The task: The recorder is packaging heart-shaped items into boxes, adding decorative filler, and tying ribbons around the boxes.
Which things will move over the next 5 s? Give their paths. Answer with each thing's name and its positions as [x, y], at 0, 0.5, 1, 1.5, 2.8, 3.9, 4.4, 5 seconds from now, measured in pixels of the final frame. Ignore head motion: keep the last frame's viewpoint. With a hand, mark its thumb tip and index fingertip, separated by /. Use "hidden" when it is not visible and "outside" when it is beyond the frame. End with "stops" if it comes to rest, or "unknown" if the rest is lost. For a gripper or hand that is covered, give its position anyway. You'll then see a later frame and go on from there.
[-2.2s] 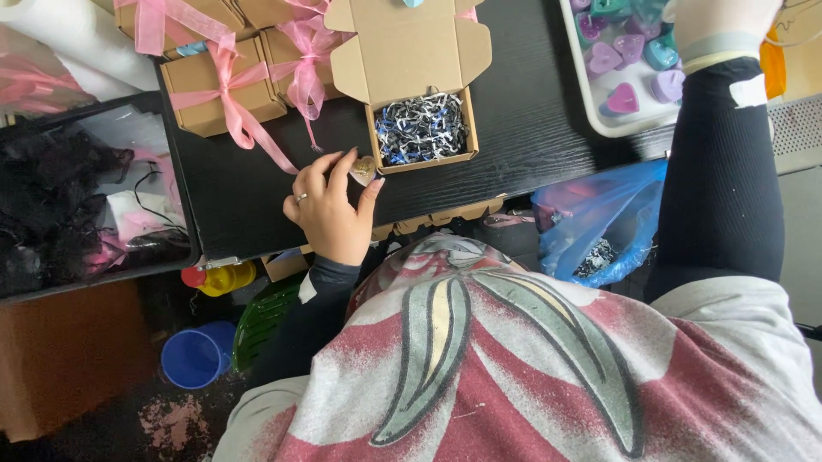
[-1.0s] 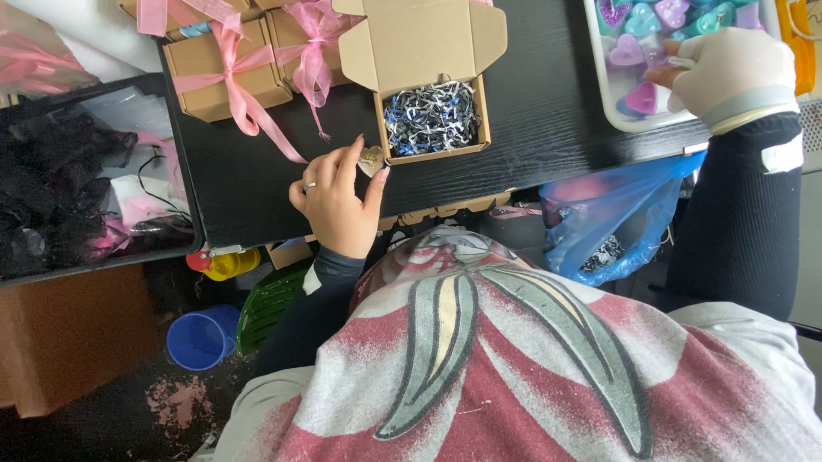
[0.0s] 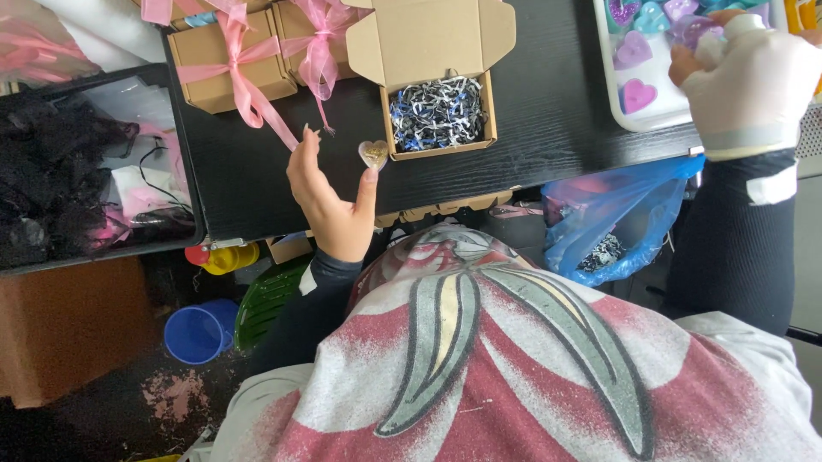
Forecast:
purple heart: [694, 32] [446, 163] [433, 197] [453, 225] [462, 214] [492, 225] [367, 188] [345, 191]
white tissue: [710, 51] [461, 196] [439, 178] [440, 204] [490, 223] [520, 239] [571, 125] [542, 106]
left hand: [377, 170]/[314, 133] [430, 189]/[432, 139] [427, 209]/[429, 147] [439, 220]/[425, 141] [473, 242]/[470, 184] [499, 252]/[508, 190] [383, 199]/[351, 159] [362, 203]/[348, 172]
right hand: [710, 71]/[736, 59] [447, 179]/[463, 146] [481, 156]/[487, 111] [481, 212]/[460, 188] [479, 211]/[483, 193] [509, 201]/[498, 196] [576, 133]/[574, 121] [558, 127]/[581, 83]

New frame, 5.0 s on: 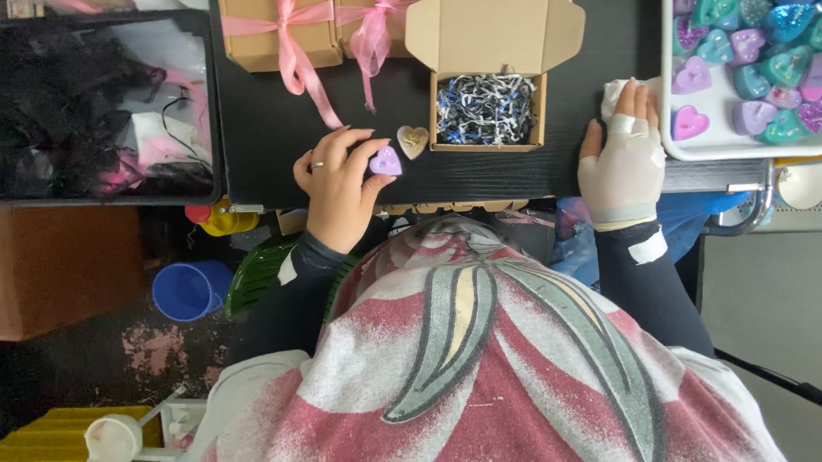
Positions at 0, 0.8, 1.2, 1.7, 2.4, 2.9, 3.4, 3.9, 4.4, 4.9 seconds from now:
purple heart: [385, 162] [392, 167] [392, 167] [392, 167] [392, 167] [392, 167] [392, 167] [428, 173] [525, 185] [501, 180]
white tissue: [616, 98] [633, 103] stops
black organza pouch: hidden hidden [174, 163] [337, 115] [431, 158] [418, 200] [359, 198] [373, 200] [495, 184] [499, 180]
left hand: [392, 178]/[383, 145] [183, 184]/[175, 173] [186, 152]/[172, 154] [309, 137]/[316, 137] [412, 165]/[428, 169] [453, 231]/[409, 151] [378, 203]/[361, 148] [393, 205]/[376, 146] [497, 208]/[504, 127] [501, 201]/[510, 130]
right hand: [598, 130]/[631, 89] [649, 140]/[634, 126] [664, 135]/[660, 116] [561, 162]/[556, 171] [449, 169]/[468, 156] [436, 196]/[456, 159] [418, 179]/[395, 147] [426, 193]/[420, 148] [499, 216]/[529, 166] [483, 216]/[502, 158]

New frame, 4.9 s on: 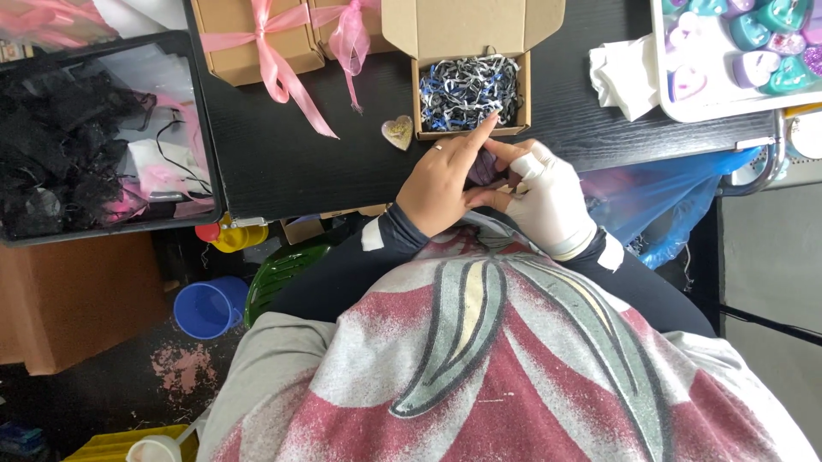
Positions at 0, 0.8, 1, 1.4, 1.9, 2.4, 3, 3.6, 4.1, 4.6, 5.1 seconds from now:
purple heart: [484, 167] [473, 170] [481, 175] [481, 179] [476, 168] [444, 103] [432, 100] [432, 97] [440, 108] stops
black organza pouch: [485, 167] [487, 162] [495, 164] [496, 169] [482, 166] [446, 98] [431, 99] [432, 97] [439, 103] stops
cardboard box with shredded filler: [470, 92] [470, 92] [470, 92] [470, 92] [470, 92] [470, 92] [464, 100] [461, 96] [477, 90] [486, 91] [535, 74]
left hand: [491, 188]/[490, 114] [495, 188]/[492, 115] [497, 203]/[494, 123] [489, 198]/[495, 135] [492, 186]/[486, 122] [466, 119]/[449, 65] [452, 128]/[427, 61] [433, 96]/[430, 70] [427, 107]/[412, 64] [155, 164]/[144, 158] [145, 150]/[131, 145]
right hand: [473, 205]/[487, 144] [504, 168]/[514, 144] [514, 163]/[527, 138] [520, 158]/[538, 147] [493, 176]/[497, 152] [464, 92]/[472, 86] [459, 80]/[462, 64] [456, 79]/[454, 64] [483, 63]/[490, 52] [474, 141]/[491, 122] [526, 92]/[532, 93]

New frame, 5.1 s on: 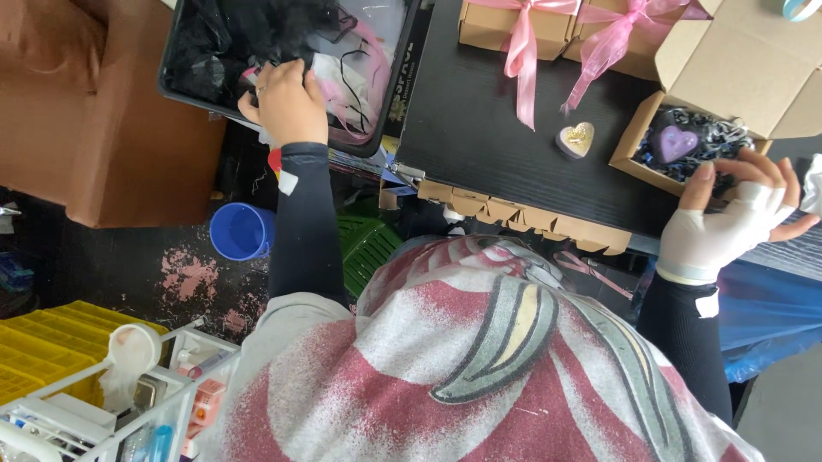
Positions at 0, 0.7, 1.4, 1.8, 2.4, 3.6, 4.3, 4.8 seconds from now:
gold glitter heart: [575, 139] [575, 139] [575, 139] [575, 139] [575, 139] [623, 185] [616, 216] [584, 200]
black organza pouch: hidden [313, 100] [378, 76] [563, 234] [542, 255] [537, 185] [591, 212] [581, 199]
left hand: [309, 76]/[300, 67] [320, 110]/[304, 91] [375, 90]/[367, 93] [554, 217]/[558, 205] [547, 216]/[580, 172] [525, 208]/[564, 143] [583, 242]/[630, 181] [561, 216]/[614, 161]
right hand: [699, 168]/[702, 172] [719, 194]/[738, 170] [724, 196]/[744, 187] [584, 253]/[609, 210] [553, 275]/[588, 275] [584, 200]/[640, 168] [575, 235]/[624, 201] [561, 223]/[595, 196]

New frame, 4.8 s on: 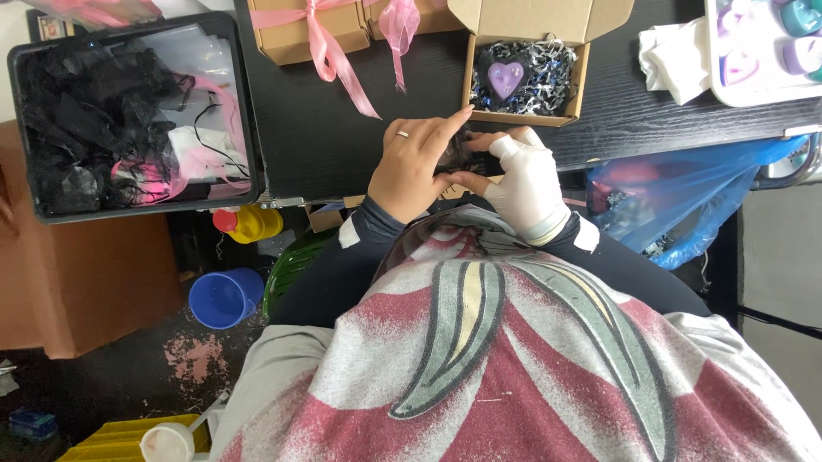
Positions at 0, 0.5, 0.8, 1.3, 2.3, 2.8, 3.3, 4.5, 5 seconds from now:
gold glitter heart: [460, 155] [432, 155] [423, 152] [418, 155] [455, 165] [484, 169] [490, 129] [505, 115] [506, 109]
black organza pouch: [460, 154] [437, 150] [430, 144] [423, 152] [463, 161] [487, 164] [493, 126] [505, 112] [506, 107]
cardboard box with shredded filler: [525, 78] [525, 78] [525, 78] [525, 78] [525, 78] [525, 78] [525, 78] [495, 89] [497, 89]
left hand: [456, 175]/[467, 107] [453, 172]/[451, 115] [422, 128]/[425, 112] [391, 112]/[388, 99] [444, 178]/[421, 106] [474, 179]/[460, 113] [489, 150]/[473, 94] [469, 130]/[451, 116] [474, 128]/[453, 125]
right hand: [452, 185]/[472, 146] [451, 163]/[462, 149] [450, 157]/[460, 146] [483, 179]/[490, 153] [482, 155]/[496, 151] [508, 149]/[499, 134] [497, 143]/[507, 112] [510, 95]/[512, 88] [509, 93]/[524, 83]

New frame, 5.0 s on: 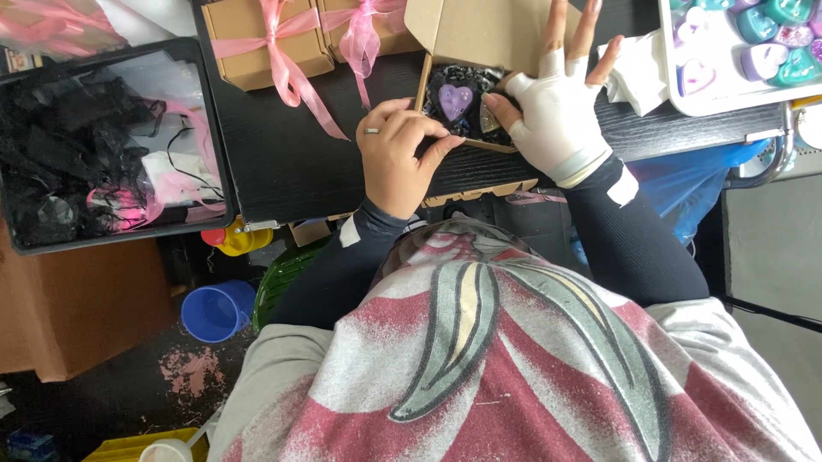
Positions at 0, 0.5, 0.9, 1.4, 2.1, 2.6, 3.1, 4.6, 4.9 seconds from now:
gold glitter heart: [491, 117] [501, 115] [498, 109] [495, 109] [500, 116] [506, 120] [504, 139] hidden hidden
purple heart: [455, 101] [455, 101] [455, 101] [455, 101] [454, 116] [459, 120] [456, 140] hidden hidden
black organza pouch: [455, 98] [455, 98] [455, 98] [455, 98] [454, 112] [459, 116] hidden hidden hidden
black organza pouch: [491, 114] [501, 112] [498, 106] [496, 105] [501, 113] [507, 117] hidden hidden hidden
cardboard box with shredded filler: [475, 104] [482, 104] [483, 106] [475, 104] [476, 119] [483, 122] [484, 134] stops
left hand: [459, 138]/[438, 135] [463, 141]/[444, 139] [466, 145]/[448, 143] [463, 151]/[385, 52] [465, 164]/[411, 62] [462, 165]/[423, 73] [460, 166]/[437, 81] [463, 169]/[421, 82] [456, 169]/[418, 88]
right hand: [493, 101]/[508, 90] [498, 136]/[512, 100] [490, 129]/[505, 92] [516, 144]/[614, 43] [504, 167]/[537, 86] [513, 163]/[549, 102] [504, 181]/[545, 91] [522, 161]/[573, 84] [515, 167]/[563, 89]

